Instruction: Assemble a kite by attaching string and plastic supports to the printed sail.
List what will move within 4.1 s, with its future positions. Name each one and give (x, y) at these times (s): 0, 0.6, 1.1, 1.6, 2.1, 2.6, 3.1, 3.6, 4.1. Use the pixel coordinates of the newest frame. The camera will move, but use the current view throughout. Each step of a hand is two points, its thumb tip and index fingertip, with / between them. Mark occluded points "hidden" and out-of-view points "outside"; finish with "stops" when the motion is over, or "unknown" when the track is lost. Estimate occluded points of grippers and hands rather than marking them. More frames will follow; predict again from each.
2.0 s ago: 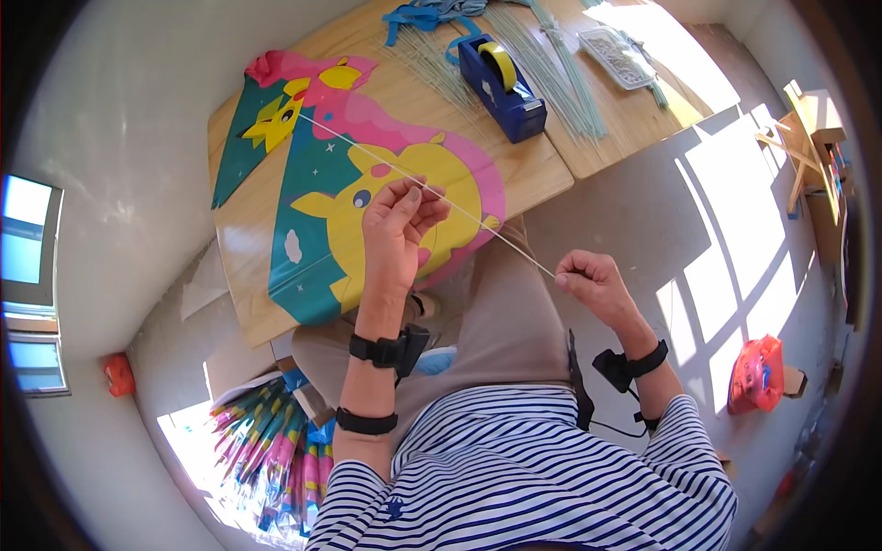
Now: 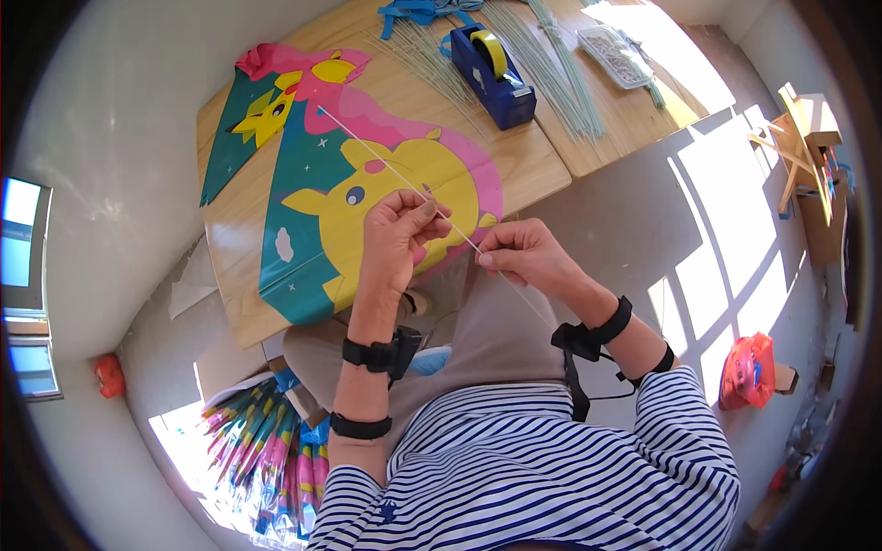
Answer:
thin white plastic rod: (441, 215) (427, 220) (428, 228) (522, 212) (562, 241) (566, 237) (517, 146) (528, 201) (562, 239)
strip of clear tape: hidden hidden (515, 97) (601, 184) (604, 260) (592, 259) (599, 250) (603, 265) (599, 267)
left hand: (429, 203)/(429, 203) (419, 213)/(418, 212) (422, 227)/(424, 227) (515, 207)/(520, 206) (549, 211)/(551, 209) (553, 212)/(555, 209) (509, 123)/(506, 116) (514, 164)/(515, 163) (551, 211)/(553, 208)
right hand: (483, 256)/(482, 262) (520, 140)/(518, 138) (517, 83)/(522, 88) (652, 260)/(648, 265) (635, 355)/(634, 357) (628, 359)/(628, 358) (639, 365)/(639, 365) (637, 367)/(637, 365) (630, 369)/(630, 366)

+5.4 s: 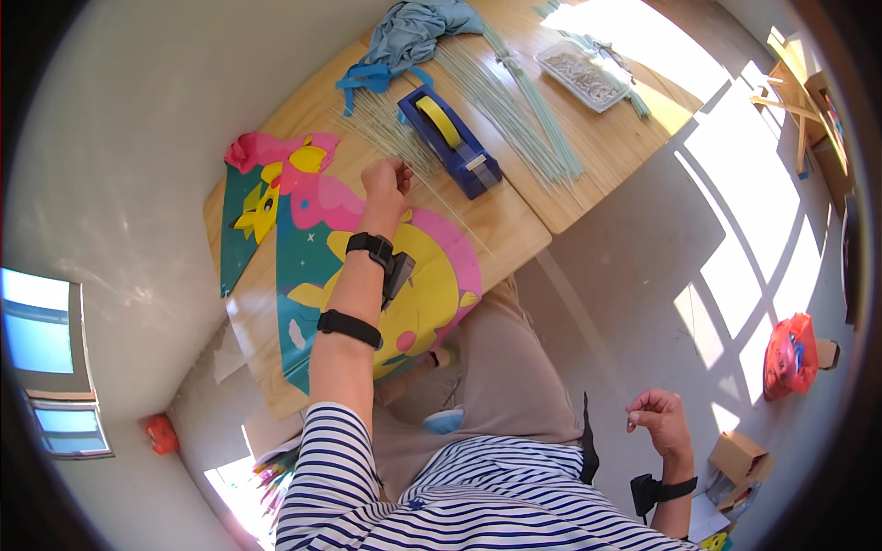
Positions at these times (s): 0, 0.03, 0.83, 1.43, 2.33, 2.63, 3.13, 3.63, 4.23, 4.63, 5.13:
strip of clear tape: (562, 287) (563, 287) (555, 291) (561, 292) (558, 300) (485, 336) (345, 416) (326, 408) (310, 366) (322, 345) (331, 338)
left hand: (399, 159)/(400, 159) (397, 158)/(399, 157) (458, 175)/(455, 175) (475, 169)/(476, 173) (463, 188)/(451, 173) (322, 299)/(312, 285) (235, 446)/(228, 441) (253, 446)/(248, 446) (246, 423)/(239, 422) (250, 400)/(245, 398) (256, 390)/(251, 388)
right hand: (634, 417)/(634, 412) (634, 417)/(634, 412) (623, 409)/(624, 406) (621, 405)/(621, 402) (621, 392)/(623, 390) (613, 378)/(613, 369) (530, 336)/(531, 335) (469, 288)/(464, 284) (425, 255)/(421, 250) (421, 242)/(425, 242) (426, 239)/(430, 238)

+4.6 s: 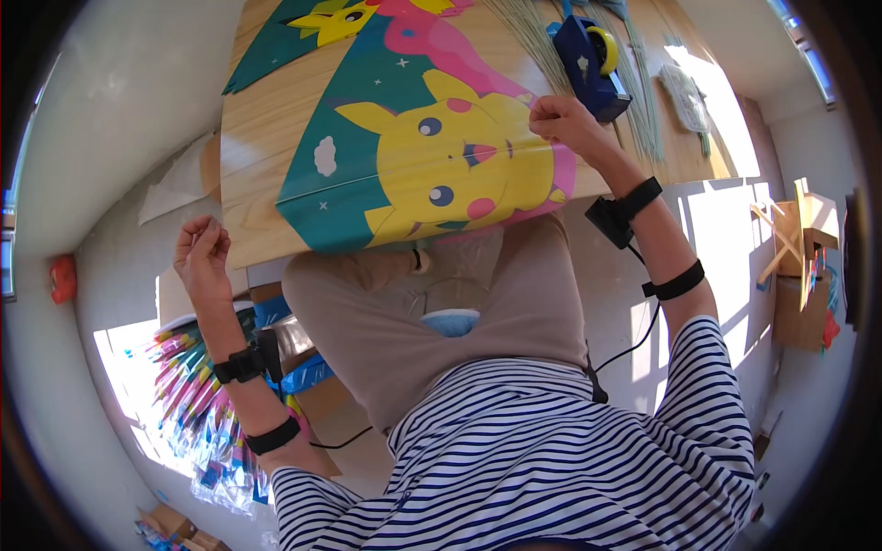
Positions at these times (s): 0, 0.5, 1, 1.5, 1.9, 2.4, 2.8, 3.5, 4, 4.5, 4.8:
strip of clear tape: (375, 174) (376, 174) (377, 175) (383, 172) (388, 171) (398, 161) (385, 169) (401, 164) stops
left hand: (213, 224)/(206, 220) (224, 215)/(217, 211) (225, 217)/(218, 213) (237, 208)/(231, 201) (247, 200)/(241, 194) (258, 194)/(254, 189) (239, 200)/(235, 194) (267, 193)/(264, 187) (269, 198)/(266, 192) (267, 202)/(264, 197) (271, 204)/(268, 202)

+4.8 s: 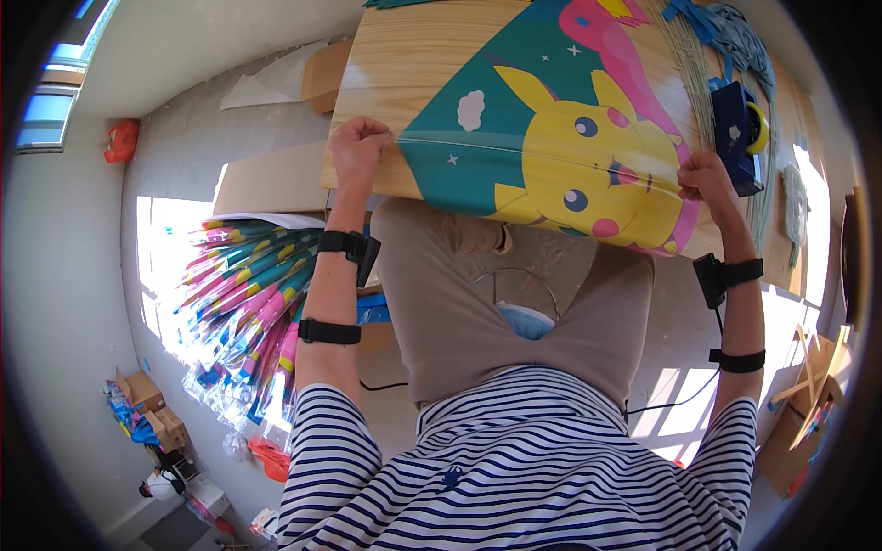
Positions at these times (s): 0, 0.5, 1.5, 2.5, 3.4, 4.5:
left hand: (387, 134)/(384, 131) (385, 136)/(381, 128) (389, 134)/(382, 127) (381, 137)/(374, 137) (386, 137)/(377, 137) (522, 141)/(515, 136)
right hand: (680, 172)/(683, 176) (681, 176)/(683, 180) (678, 178)/(681, 183) (668, 180)/(670, 181) (663, 185)/(667, 188) (669, 189)/(674, 195)

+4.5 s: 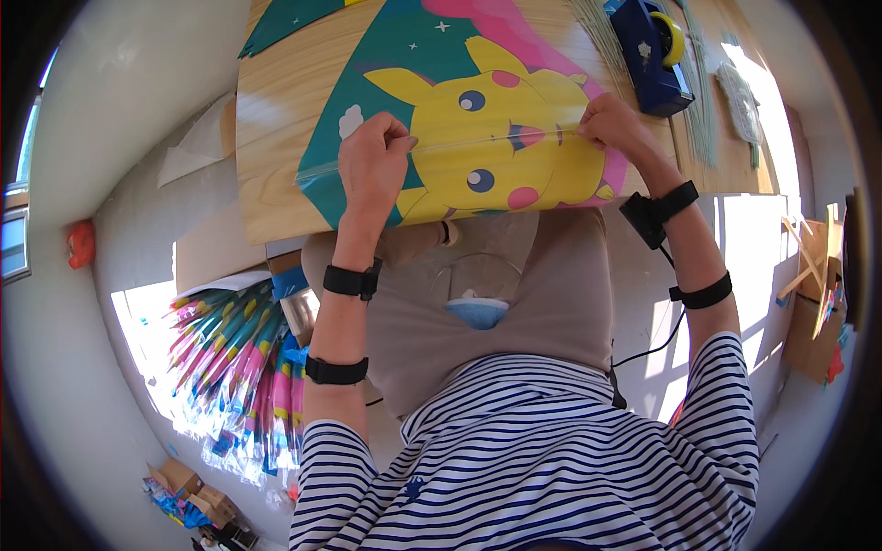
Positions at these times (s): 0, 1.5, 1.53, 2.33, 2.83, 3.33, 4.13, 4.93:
left hand: (408, 140)/(400, 138) (397, 149)/(396, 142) (398, 149)/(398, 142) (396, 153)/(396, 151) (334, 167)/(333, 164) (403, 151)/(401, 149) (535, 203)/(540, 181) (573, 195)/(560, 149)

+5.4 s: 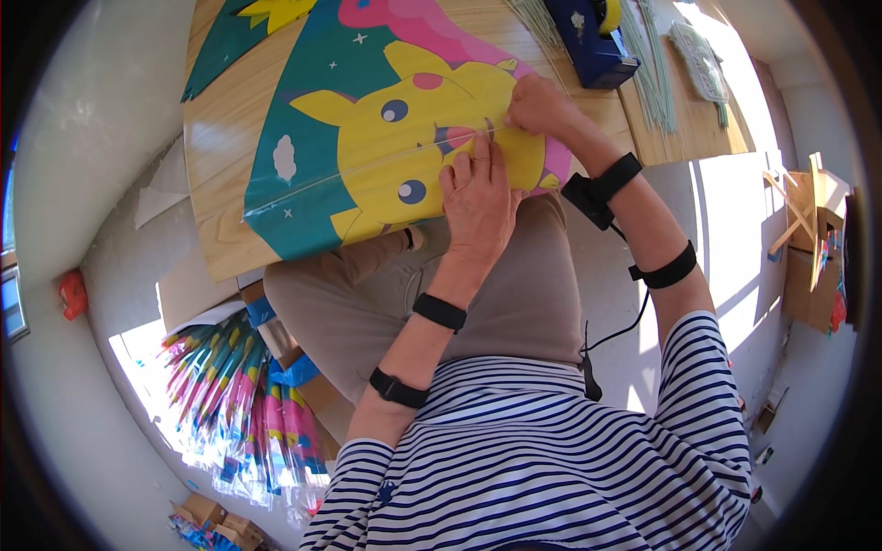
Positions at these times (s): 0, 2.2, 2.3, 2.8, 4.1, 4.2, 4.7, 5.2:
left hand: (518, 191)/(495, 146) (358, 149)/(326, 123) (358, 148)/(326, 122) unknown
right hand: (511, 114)/(522, 116) (518, 109)/(520, 108) (518, 110)/(520, 108) (516, 113)/(530, 103) (496, 156)/(528, 109) (461, 179)/(480, 123) (444, 165)/(438, 140) (370, 157)/(364, 156)

